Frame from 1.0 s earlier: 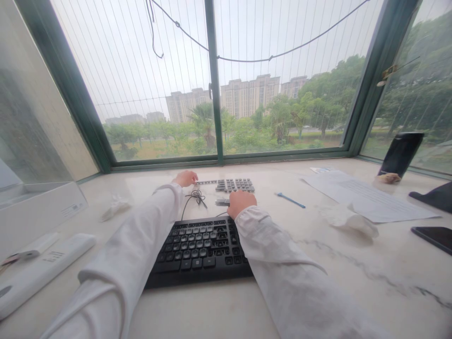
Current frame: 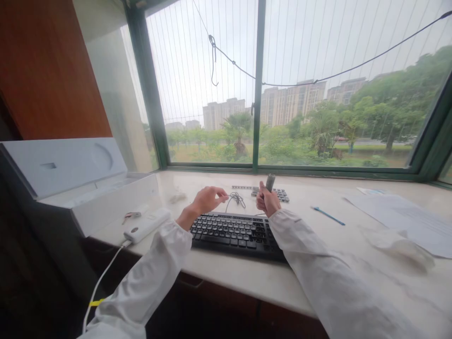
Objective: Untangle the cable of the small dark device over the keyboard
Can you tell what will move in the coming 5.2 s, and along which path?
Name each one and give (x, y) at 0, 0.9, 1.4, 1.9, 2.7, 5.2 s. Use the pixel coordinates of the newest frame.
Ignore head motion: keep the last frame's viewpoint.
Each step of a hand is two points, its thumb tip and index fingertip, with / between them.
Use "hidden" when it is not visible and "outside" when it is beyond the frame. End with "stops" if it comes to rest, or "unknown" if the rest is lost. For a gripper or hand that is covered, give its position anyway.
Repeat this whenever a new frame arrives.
dark-handled keycap puller: (269, 186) (258, 192) (259, 193) (264, 189) (232, 191) (227, 190)
left hand: (229, 197)/(228, 199) (244, 206)/(244, 208) (248, 212)/(246, 210) (214, 211)/(214, 211) (214, 216)/(214, 215) (214, 215)/(215, 214)
right hand: (259, 181)/(262, 196) (261, 182)/(252, 198) (258, 182)/(252, 198) (255, 182)/(260, 197) (223, 187)/(226, 195) (219, 186)/(220, 197)

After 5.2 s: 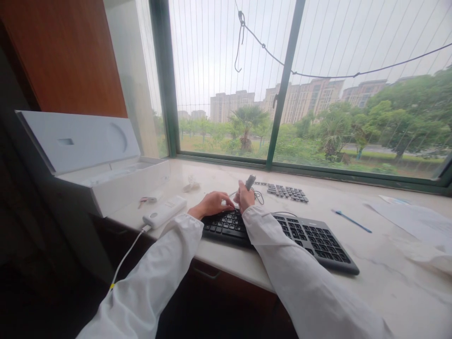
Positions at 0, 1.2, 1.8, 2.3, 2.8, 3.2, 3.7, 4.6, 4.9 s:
dark-handled keycap puller: (249, 185) (228, 193) (228, 192) (223, 191) (223, 194) (227, 193) (233, 190) (294, 194) (311, 203)
small black keycap: hidden hidden hidden hidden (217, 192) (218, 192) (227, 193) (223, 189) (226, 185)
left hand: (233, 209)/(233, 208) (228, 206)/(227, 206) (228, 206)/(227, 206) (223, 196)/(221, 199) (220, 192)/(225, 192) (225, 192)/(223, 193) (228, 196)/(228, 192) (223, 191)/(225, 189) (226, 187)/(227, 186)
right hand: (239, 179)/(240, 191) (221, 192)/(223, 202) (221, 192)/(222, 202) (218, 190)/(220, 198) (227, 197)/(228, 194) (232, 195)/(231, 194) (229, 193)/(231, 197) (299, 197)/(299, 197) (315, 208)/(318, 208)

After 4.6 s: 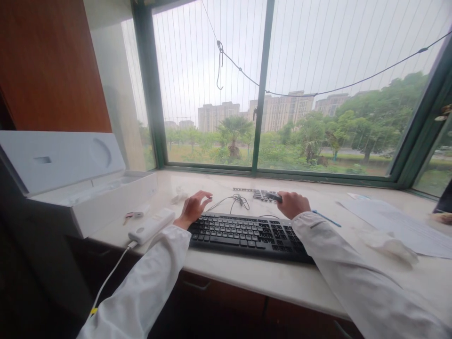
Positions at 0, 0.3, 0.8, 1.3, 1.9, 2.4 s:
dark-handled keycap puller: (275, 198) (291, 204) (283, 205) (280, 207) stops
small black keycap: (210, 198) (213, 194) (226, 187) (231, 187) stops
left hand: (210, 200)/(212, 198) (213, 195)/(214, 194) (227, 187)/(227, 187) (231, 187)/(231, 187) stops
right hand: (279, 200)/(279, 200) (294, 208)/(297, 209) (290, 210)/(291, 210) (288, 211)/(288, 212) stops

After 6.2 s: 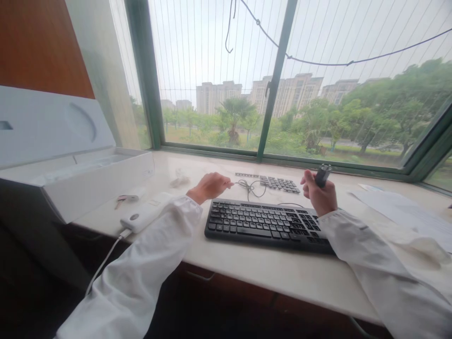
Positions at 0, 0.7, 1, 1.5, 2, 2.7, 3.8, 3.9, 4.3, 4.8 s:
dark-handled keycap puller: (321, 179) (262, 181) (268, 179) (274, 180) (274, 179) (275, 177) (269, 177) (263, 178) (257, 180) (260, 180)
left hand: (233, 184)/(228, 189) (244, 192)/(241, 194) (249, 195)/(247, 196) (255, 188)/(247, 198) (252, 186)/(247, 199) (252, 186)/(246, 198) (241, 203)/(238, 201) stops
right hand: (307, 171)/(304, 184) (267, 166)/(258, 179) (268, 167)/(259, 180) (276, 165)/(266, 179) (278, 163)/(267, 178) (277, 162)/(267, 179) (258, 166)/(261, 182) (251, 170)/(257, 183) (244, 174)/(250, 186) (247, 177)/(255, 187)

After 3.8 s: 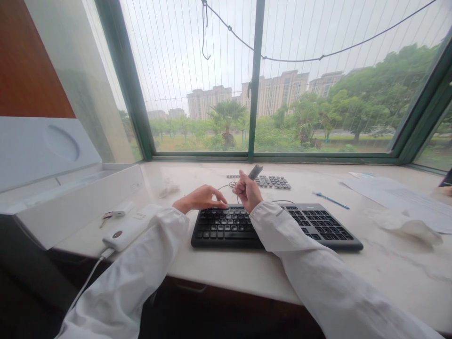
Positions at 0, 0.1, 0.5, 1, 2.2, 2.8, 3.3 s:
dark-handled keycap puller: (251, 177) (247, 179) (242, 181) (245, 181) stops
right hand: (240, 168)/(245, 184) (234, 172)/(241, 185) (228, 177)/(236, 188) (233, 180)/(241, 189) (233, 178)/(238, 187) (232, 181)/(237, 190) (232, 182)/(239, 191)

